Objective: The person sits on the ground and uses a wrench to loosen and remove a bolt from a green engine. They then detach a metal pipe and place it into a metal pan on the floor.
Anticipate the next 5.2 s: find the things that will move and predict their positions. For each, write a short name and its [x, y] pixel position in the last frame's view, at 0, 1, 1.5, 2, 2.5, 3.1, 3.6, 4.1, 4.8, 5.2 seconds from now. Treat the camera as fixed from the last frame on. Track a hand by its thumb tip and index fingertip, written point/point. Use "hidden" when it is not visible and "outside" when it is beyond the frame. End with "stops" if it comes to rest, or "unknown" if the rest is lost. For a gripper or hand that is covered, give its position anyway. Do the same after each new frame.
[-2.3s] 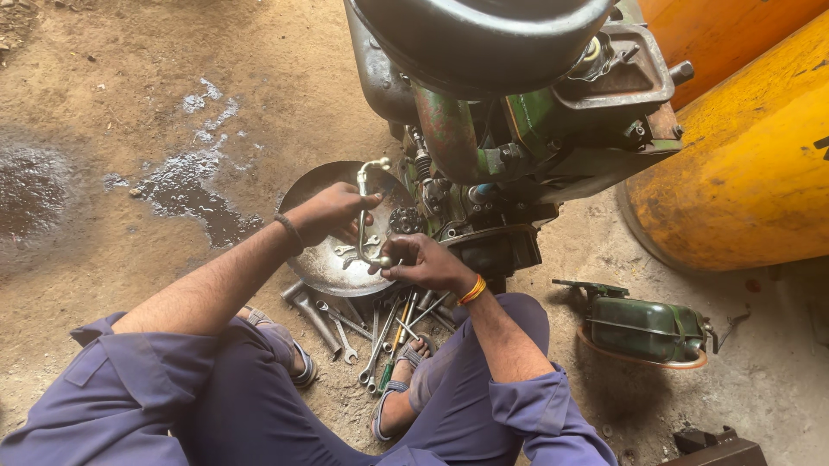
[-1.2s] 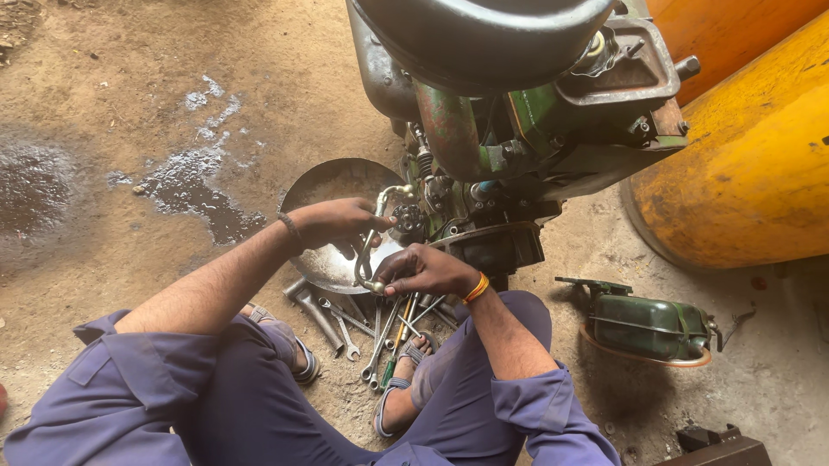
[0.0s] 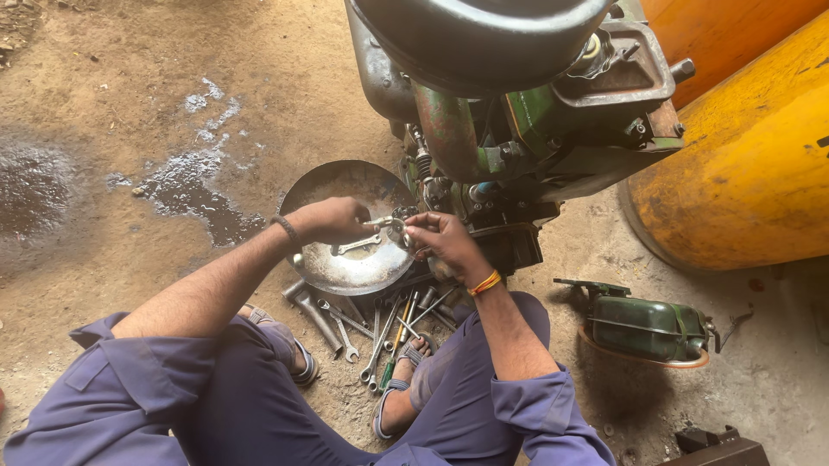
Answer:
bent silver metal pipe with banjo ends: [376, 224] [382, 238] [387, 201] [391, 204] [397, 215] [402, 220] [421, 221] [429, 218] [411, 247] [415, 233]
left hand: [378, 232]/[364, 227] [385, 248]/[377, 248] [370, 205]/[356, 198] [374, 187]/[362, 189] [385, 206]/[374, 207] [398, 220]/[374, 229] [418, 205]/[402, 229] [425, 202]/[411, 225] [426, 201]/[399, 240] [411, 175]/[390, 220]
right hand: [410, 230]/[407, 225] [394, 237]/[390, 247] [427, 204]/[423, 220] [414, 218]/[408, 227] [416, 220]/[416, 228] [417, 222]/[414, 236] [450, 201]/[442, 229] [494, 193]/[442, 203] [433, 269]/[391, 233] [435, 249]/[404, 216]

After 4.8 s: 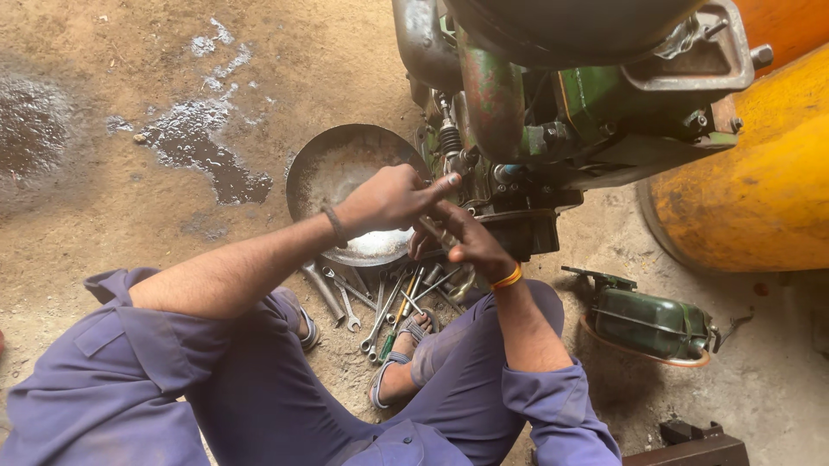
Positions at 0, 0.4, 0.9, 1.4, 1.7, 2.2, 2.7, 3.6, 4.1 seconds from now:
bent silver metal pipe with banjo ends: [431, 228] [438, 214] [432, 216] [445, 213] [452, 210] [433, 174] [427, 194] [419, 185] [424, 168]
left hand: [452, 180]/[418, 218] [440, 150]/[411, 196] [423, 149]/[402, 203] [433, 155]/[417, 206] [438, 164]/[424, 212] [414, 135]/[410, 174] [423, 175]/[401, 182] [409, 168]/[396, 179] [397, 121]/[399, 154]
right hand: [457, 255]/[410, 210] [460, 234]/[426, 193] [433, 253]/[427, 206] [442, 221]/[442, 214] [452, 208]/[447, 208] [477, 180]/[450, 181] [457, 194]/[423, 208] [452, 187]/[441, 199] [475, 182]/[453, 174]

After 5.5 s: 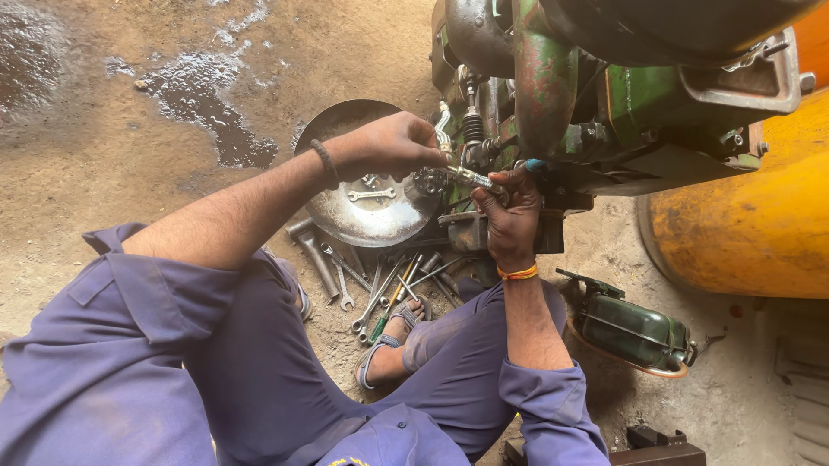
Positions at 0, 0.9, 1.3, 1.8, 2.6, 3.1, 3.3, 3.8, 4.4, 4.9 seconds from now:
bent silver metal pipe with banjo ends: [464, 173] [465, 175] [463, 172] [477, 167] [527, 163] [514, 156] [517, 158] [515, 156] [517, 158] [498, 164]
left hand: [444, 163]/[424, 167] [445, 170]/[416, 170] [447, 170]/[415, 166] [458, 164]/[438, 167] [460, 124]/[443, 159] [457, 127]/[439, 158] [462, 127]/[441, 159] [460, 124]/[439, 155] [464, 125]/[444, 157] [462, 130]/[443, 161]
right hand: [476, 192]/[493, 177] [474, 192]/[491, 181] [473, 189]/[487, 176] [460, 193]/[467, 155] [521, 171]/[499, 171] [499, 158]/[481, 166] [506, 160]/[490, 164] [508, 158]/[494, 163] [508, 160]/[494, 161] [493, 163]/[491, 150]

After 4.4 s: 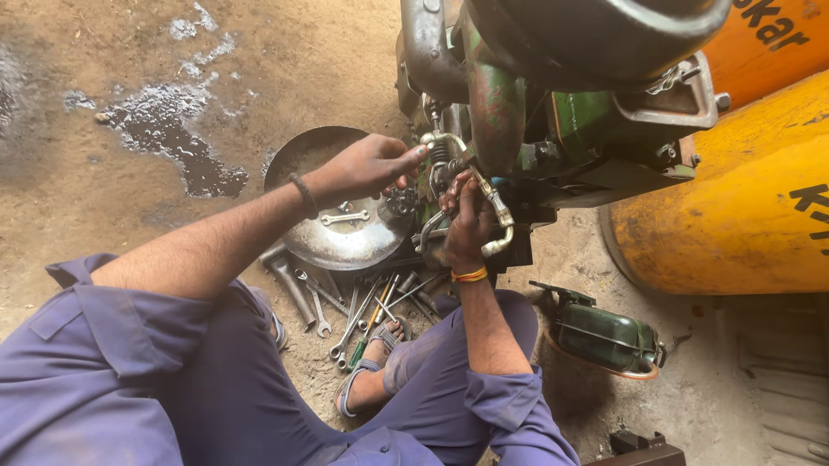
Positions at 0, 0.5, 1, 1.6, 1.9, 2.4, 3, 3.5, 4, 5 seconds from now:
bent silver metal pipe with banjo ends: [479, 179] [462, 185] [459, 181] [453, 184] [447, 181] [450, 180] stops
right hand: [472, 181]/[459, 182] [458, 185]/[456, 173] [455, 182]/[449, 167] [453, 183]/[446, 166] [451, 183]/[444, 168] [459, 179]/[451, 169] [459, 179]/[449, 170] [463, 177]/[449, 172] [462, 175]/[452, 169] [458, 178]/[445, 172]

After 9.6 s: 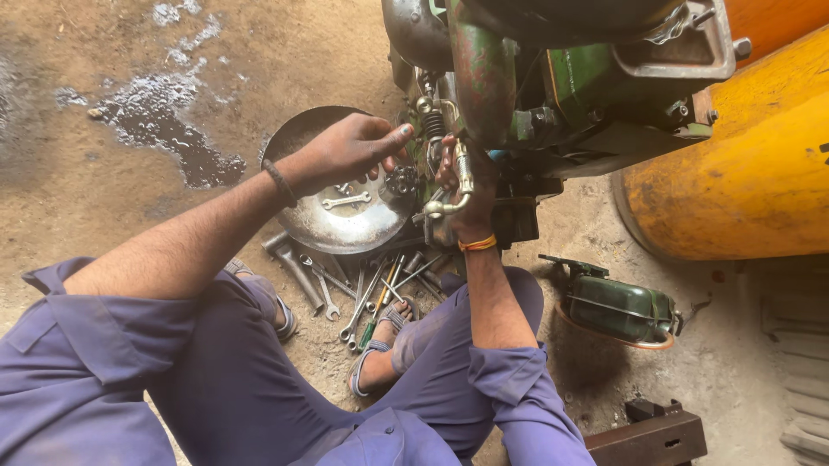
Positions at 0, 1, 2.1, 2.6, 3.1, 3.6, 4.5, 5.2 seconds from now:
bent silver metal pipe with banjo ends: [461, 155] [459, 162] [446, 163] [421, 160] [398, 166] [394, 177] [395, 185] [408, 178]
left hand: [408, 132]/[400, 161] [405, 133]/[401, 161] [411, 150]/[399, 174] [406, 152]/[395, 170] [392, 192]/[380, 178] [380, 196]/[357, 188] [377, 196]/[367, 189] [409, 190]/[410, 178]
right hand: [459, 151]/[447, 143] [466, 147]/[450, 141] [455, 148]/[433, 143] [430, 155]/[421, 155] [391, 179]/[386, 169] [436, 160]/[423, 151] [437, 162]/[428, 152] [436, 160]/[425, 142]

